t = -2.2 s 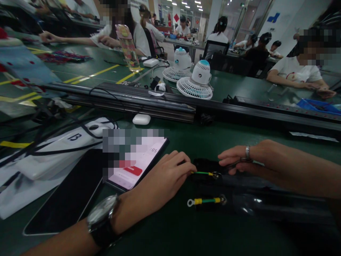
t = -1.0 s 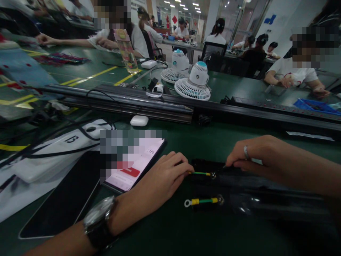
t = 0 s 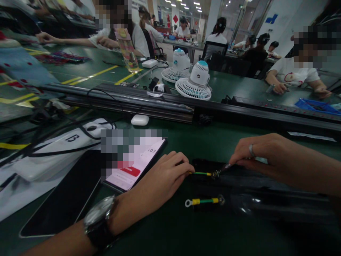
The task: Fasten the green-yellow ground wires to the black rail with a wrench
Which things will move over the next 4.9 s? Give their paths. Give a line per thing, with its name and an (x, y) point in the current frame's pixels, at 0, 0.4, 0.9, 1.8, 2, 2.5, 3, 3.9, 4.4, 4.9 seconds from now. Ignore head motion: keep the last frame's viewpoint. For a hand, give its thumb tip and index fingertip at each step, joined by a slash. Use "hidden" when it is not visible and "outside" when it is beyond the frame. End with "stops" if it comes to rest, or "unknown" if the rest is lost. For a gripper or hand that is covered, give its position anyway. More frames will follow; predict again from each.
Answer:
small metal wrench: (228, 166) (231, 163) (229, 164) (218, 171) (219, 175) (232, 176) (245, 161) (232, 163) (230, 163) (229, 164)
right hand: (239, 168)/(232, 173) (239, 166)/(220, 158) (240, 162)/(228, 166) (234, 162)/(219, 176) (232, 172)/(227, 188) (243, 169)/(230, 178) (249, 167)/(247, 162) (234, 169)/(236, 163) (232, 169)/(233, 163) (234, 168)/(230, 162)

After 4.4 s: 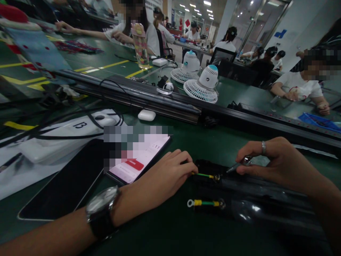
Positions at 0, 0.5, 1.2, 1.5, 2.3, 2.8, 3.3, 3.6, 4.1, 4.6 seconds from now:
small metal wrench: (236, 166) (235, 167) (233, 162) (230, 161) (231, 168) (235, 172) (238, 170) (236, 171) (237, 170) (235, 167)
right hand: (237, 172)/(238, 166) (240, 171)/(235, 165) (241, 160)/(226, 153) (237, 159)/(221, 152) (237, 170)/(226, 174) (234, 185)/(228, 182) (244, 174)/(221, 161) (245, 173)/(228, 170) (244, 173)/(232, 174) (237, 170)/(231, 168)

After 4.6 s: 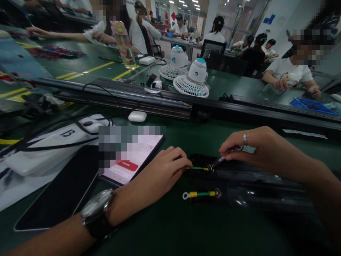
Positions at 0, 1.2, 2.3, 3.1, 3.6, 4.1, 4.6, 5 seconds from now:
small metal wrench: (224, 158) (227, 158) (224, 159) (224, 158) (226, 159) (229, 160) stops
right hand: (226, 161)/(221, 160) (228, 159)/(225, 152) (222, 158)/(228, 159) (223, 157)/(230, 158) (227, 161)/(230, 158) (237, 168)/(235, 161) (235, 169)/(234, 162) (237, 172)/(236, 164)

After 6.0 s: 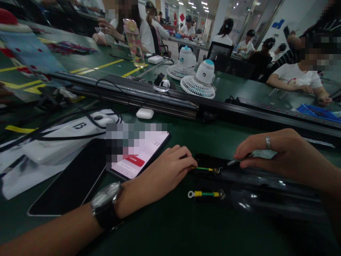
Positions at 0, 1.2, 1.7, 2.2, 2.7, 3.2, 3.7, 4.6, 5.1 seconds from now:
small metal wrench: (235, 161) (233, 158) (230, 159) (225, 158) (219, 163) (219, 164) (225, 162) (236, 165) (245, 166)
right hand: (241, 167)/(238, 161) (242, 159)/(235, 159) (250, 155)/(230, 157) (246, 149)/(223, 158) (230, 162)/(221, 172) (230, 162)/(212, 170) (229, 159)/(210, 157) (242, 166)/(228, 164) (244, 177)/(232, 167)

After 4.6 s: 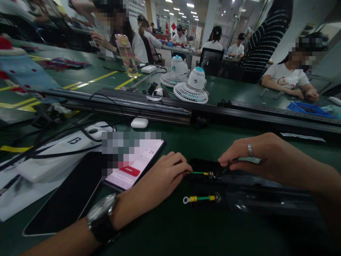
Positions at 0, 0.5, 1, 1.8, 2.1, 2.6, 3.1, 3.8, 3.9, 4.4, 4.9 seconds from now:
small metal wrench: (226, 169) (236, 169) (225, 169) (230, 160) (229, 163) stops
right hand: (232, 170)/(219, 168) (236, 179)/(224, 171) (223, 178)/(227, 182) (236, 158)/(239, 167) (231, 167)/(235, 173) (228, 170)/(230, 176) (227, 165)/(222, 170) (229, 163)/(224, 171) (228, 163)/(224, 171) (229, 168)/(222, 174) (229, 169)/(225, 178)

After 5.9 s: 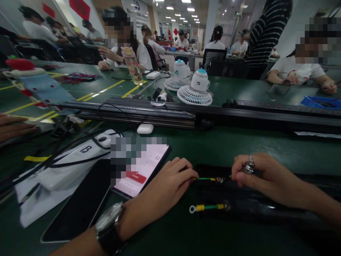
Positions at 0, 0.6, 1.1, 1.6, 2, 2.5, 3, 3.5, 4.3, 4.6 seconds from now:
right hand: (233, 177)/(237, 186) (236, 176)/(241, 183) (237, 175)/(240, 181) (238, 178)/(238, 183) (239, 179)/(240, 185) (237, 176)/(237, 183) (234, 174)/(235, 182) (234, 173)/(235, 182) (239, 169)/(228, 162) (239, 169)/(228, 158)

